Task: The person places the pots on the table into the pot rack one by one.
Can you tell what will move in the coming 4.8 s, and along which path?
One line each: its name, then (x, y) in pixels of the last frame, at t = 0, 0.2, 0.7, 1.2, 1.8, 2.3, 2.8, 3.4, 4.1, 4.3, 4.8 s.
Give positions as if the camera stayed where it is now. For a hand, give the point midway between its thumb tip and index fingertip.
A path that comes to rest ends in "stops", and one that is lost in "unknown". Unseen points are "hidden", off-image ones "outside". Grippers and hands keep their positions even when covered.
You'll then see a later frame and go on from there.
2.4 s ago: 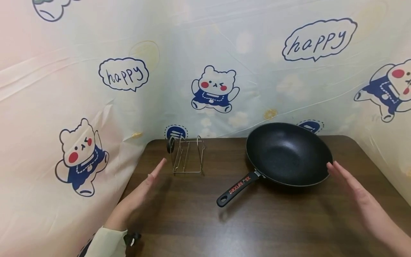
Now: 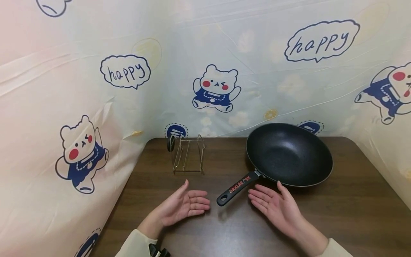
left hand: (191, 188) (196, 190) (207, 193) (217, 197) (224, 200) (227, 200) (230, 200) (237, 209) (241, 210) (242, 214) (246, 225)
right hand: (261, 183) (256, 181) (249, 176) (245, 172) (244, 172) (245, 171) (246, 172) (248, 176) (251, 177) (252, 178) (251, 181)

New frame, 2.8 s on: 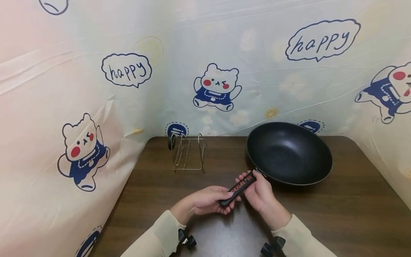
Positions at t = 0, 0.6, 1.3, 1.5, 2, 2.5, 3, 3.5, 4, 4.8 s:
black wok with long handle: (289, 154) (286, 154) (286, 154) (287, 155) (283, 154) (279, 150) (276, 142) (274, 131) (279, 117) (260, 124)
left hand: (231, 199) (237, 207) (241, 208) (242, 212) (246, 223) (245, 230) (242, 232) (241, 226) (239, 216) (234, 217)
right hand: (246, 170) (249, 175) (252, 175) (252, 176) (252, 180) (250, 179) (249, 179) (249, 176) (250, 172) (239, 176)

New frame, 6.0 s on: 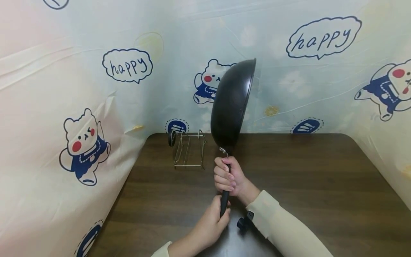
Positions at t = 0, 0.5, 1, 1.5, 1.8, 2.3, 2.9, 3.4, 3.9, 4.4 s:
black wok with long handle: (232, 106) (206, 90) (184, 95) (181, 104) (182, 108) (187, 112) (194, 119) (195, 123) (197, 126) (198, 127)
left hand: (224, 208) (210, 197) (198, 200) (195, 204) (194, 204) (197, 207) (200, 213) (200, 216) (200, 217) (204, 219)
right hand: (219, 166) (201, 156) (185, 161) (182, 166) (183, 167) (187, 169) (191, 173) (192, 174) stops

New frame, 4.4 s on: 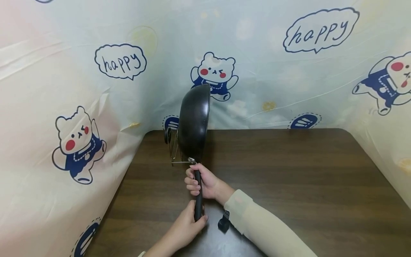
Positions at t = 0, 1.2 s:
left hand: (200, 215) (183, 193)
right hand: (186, 173) (210, 172)

